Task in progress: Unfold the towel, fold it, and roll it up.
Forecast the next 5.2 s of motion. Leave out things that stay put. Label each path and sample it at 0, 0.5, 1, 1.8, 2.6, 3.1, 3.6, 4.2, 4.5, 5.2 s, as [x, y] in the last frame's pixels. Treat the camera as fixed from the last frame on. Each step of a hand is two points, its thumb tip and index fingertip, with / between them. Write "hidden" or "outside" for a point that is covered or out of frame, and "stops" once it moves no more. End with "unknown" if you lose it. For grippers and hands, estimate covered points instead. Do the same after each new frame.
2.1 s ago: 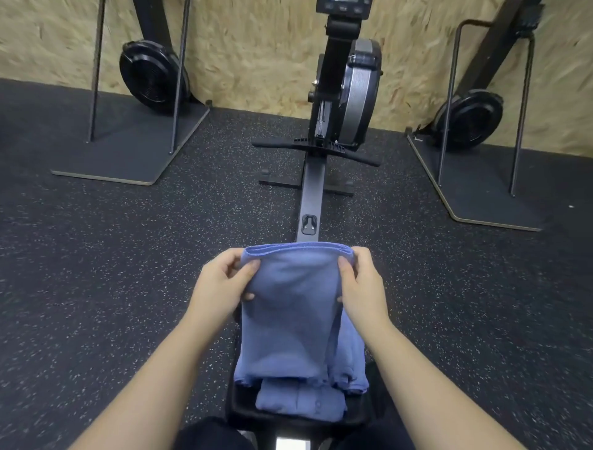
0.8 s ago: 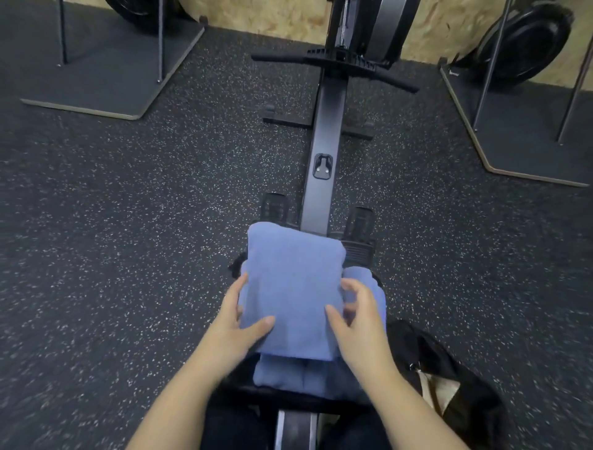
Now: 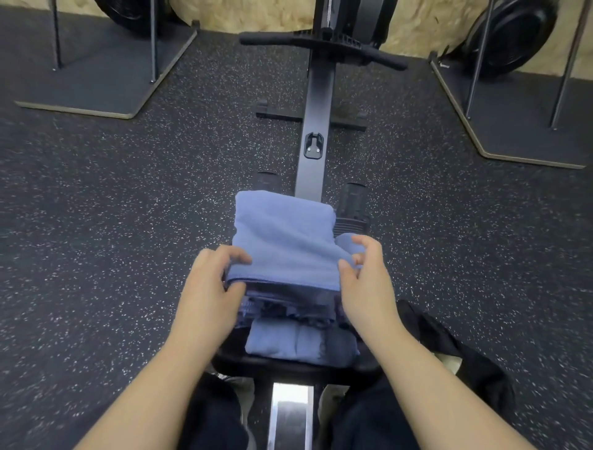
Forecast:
left hand: [234, 281]/[253, 261] [238, 290]/[261, 282] [239, 284]/[258, 279] [237, 305]/[250, 285] [247, 285]/[242, 291] [241, 270]/[234, 286] [259, 285]/[260, 283] [253, 258]/[258, 257] [257, 246]/[253, 263] [271, 266]/[264, 249]
right hand: [344, 259]/[350, 235] [336, 281]/[337, 259] [321, 219]/[319, 200] [305, 250]/[297, 242] [320, 285]/[310, 279] [321, 270]/[320, 275] [316, 280]/[305, 277] [297, 263]/[299, 263] [307, 246]/[311, 245] [306, 255]/[306, 252]

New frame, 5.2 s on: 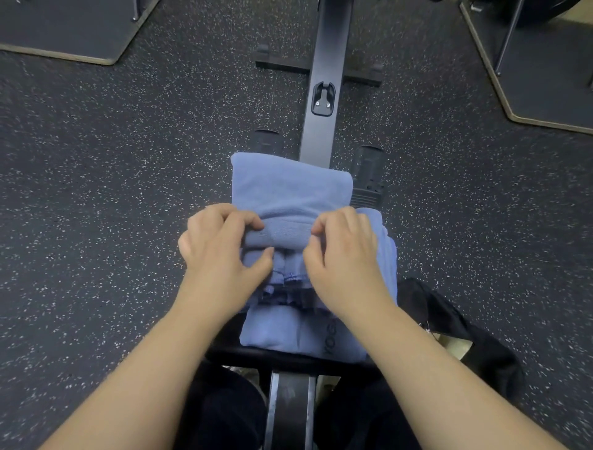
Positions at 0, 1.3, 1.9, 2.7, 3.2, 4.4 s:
blue towel: [290, 206] [289, 198] [290, 191] [297, 194] [306, 142] [297, 235]
left hand: [270, 248]/[261, 226] [251, 227]/[250, 208] [246, 201]/[245, 190] [250, 209]/[248, 200] [253, 156]/[253, 135] [247, 269]/[248, 268]
right hand: [314, 236]/[314, 232] [334, 219]/[325, 204] [336, 207]/[342, 200] [356, 203]/[361, 201] [364, 149]/[368, 139] [353, 264]/[359, 270]

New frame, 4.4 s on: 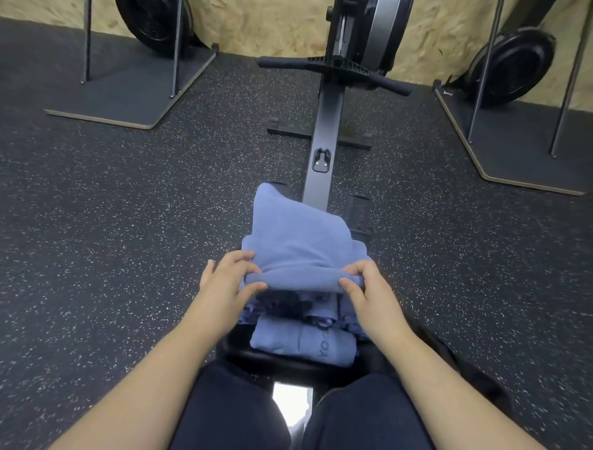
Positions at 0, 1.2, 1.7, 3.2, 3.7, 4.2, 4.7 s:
blue towel: [300, 252] [301, 245] [300, 243] [296, 225] [297, 225] [295, 223] [300, 207]
left hand: [262, 278]/[264, 276] [287, 258]/[281, 263] [284, 255]/[283, 256] [286, 246]/[285, 227] [272, 243]/[282, 219] [274, 242]/[279, 217] [271, 226]/[278, 199]
right hand: [341, 276]/[345, 278] [316, 273]/[314, 263] [321, 262]/[311, 254] [315, 236]/[309, 223] [313, 239]/[320, 220] [317, 239]/[317, 214] [331, 227]/[329, 196]

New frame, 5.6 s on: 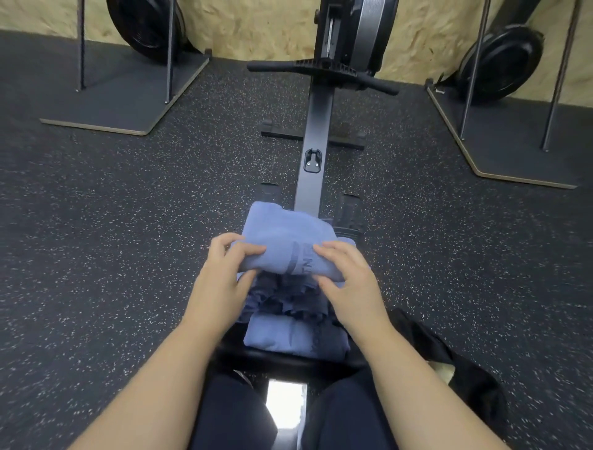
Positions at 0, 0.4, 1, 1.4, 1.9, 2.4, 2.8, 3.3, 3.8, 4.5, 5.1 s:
blue towel: [288, 251] [288, 262] [297, 260] [300, 255] [295, 246] [292, 241] [292, 237] [293, 232] [294, 217] [327, 270] [349, 254]
left hand: [254, 270]/[264, 250] [255, 277]/[265, 261] [282, 279]/[286, 262] [279, 270]/[290, 253] [280, 245]/[287, 243] [280, 259]/[281, 243] [275, 249]/[283, 234] [279, 229]/[284, 224] [283, 236]/[290, 205] [324, 276]/[332, 243] [276, 275]/[283, 248]
right hand: [316, 275]/[312, 247] [312, 286]/[309, 263] [319, 262]/[309, 258] [322, 256]/[316, 252] [303, 269]/[305, 248] [310, 256]/[300, 237] [314, 232]/[305, 223] [289, 251]/[297, 224] [301, 233]/[301, 216] [328, 281]/[334, 264] [350, 262]/[354, 251]

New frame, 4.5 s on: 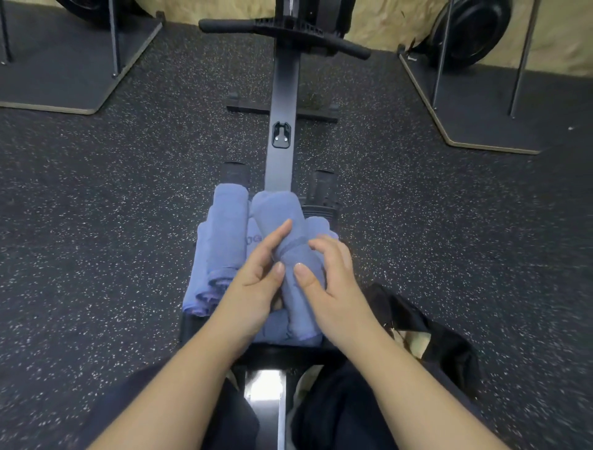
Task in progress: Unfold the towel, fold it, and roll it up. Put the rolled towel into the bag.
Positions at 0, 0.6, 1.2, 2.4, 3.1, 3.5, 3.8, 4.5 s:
blue towel: [294, 255] [319, 235] [299, 228] [306, 241] stops
left hand: [291, 261]/[297, 225] [241, 263]/[247, 233] [270, 268]/[274, 242] [291, 260]/[304, 240] [346, 291]/[358, 266] [365, 327]/[373, 296] [391, 329]/[392, 298] [403, 341]/[403, 314]
right hand: [293, 268]/[301, 247] [321, 244]/[324, 231] [292, 236]/[306, 219] [321, 269]/[334, 234] [404, 318]/[417, 297] [397, 345]/[403, 323] [396, 351]/[400, 330] [436, 374]/[433, 366]

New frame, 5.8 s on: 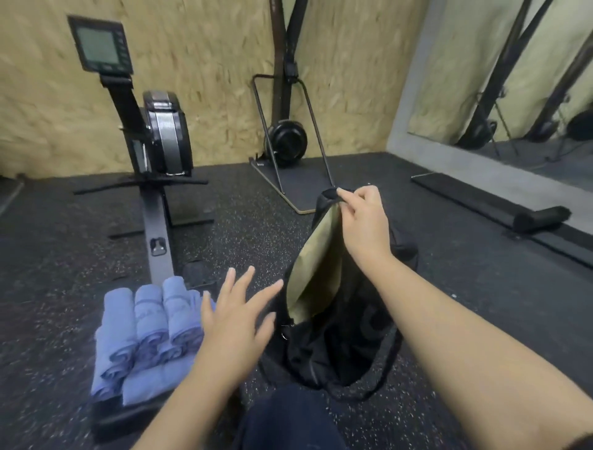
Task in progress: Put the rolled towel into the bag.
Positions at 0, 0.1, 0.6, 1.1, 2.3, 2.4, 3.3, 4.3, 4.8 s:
black bag with tan lining: [338, 297] [334, 285] [245, 315] [173, 386] outside outside [124, 445] outside outside
left hand: [273, 308]/[283, 274] [278, 309]/[287, 272] [182, 326]/[162, 270] [8, 322]/[3, 264] [10, 432]/[34, 333] [14, 444]/[45, 355] outside/[95, 397] outside/[121, 441] outside/[118, 436]
right hand: [343, 203]/[340, 190] [346, 176]/[341, 161] [272, 120]/[263, 99] [285, 125]/[266, 104] [284, 266]/[274, 262] [283, 285]/[271, 286] [257, 364]/[249, 335] [280, 424]/[272, 385] [272, 406]/[264, 380]

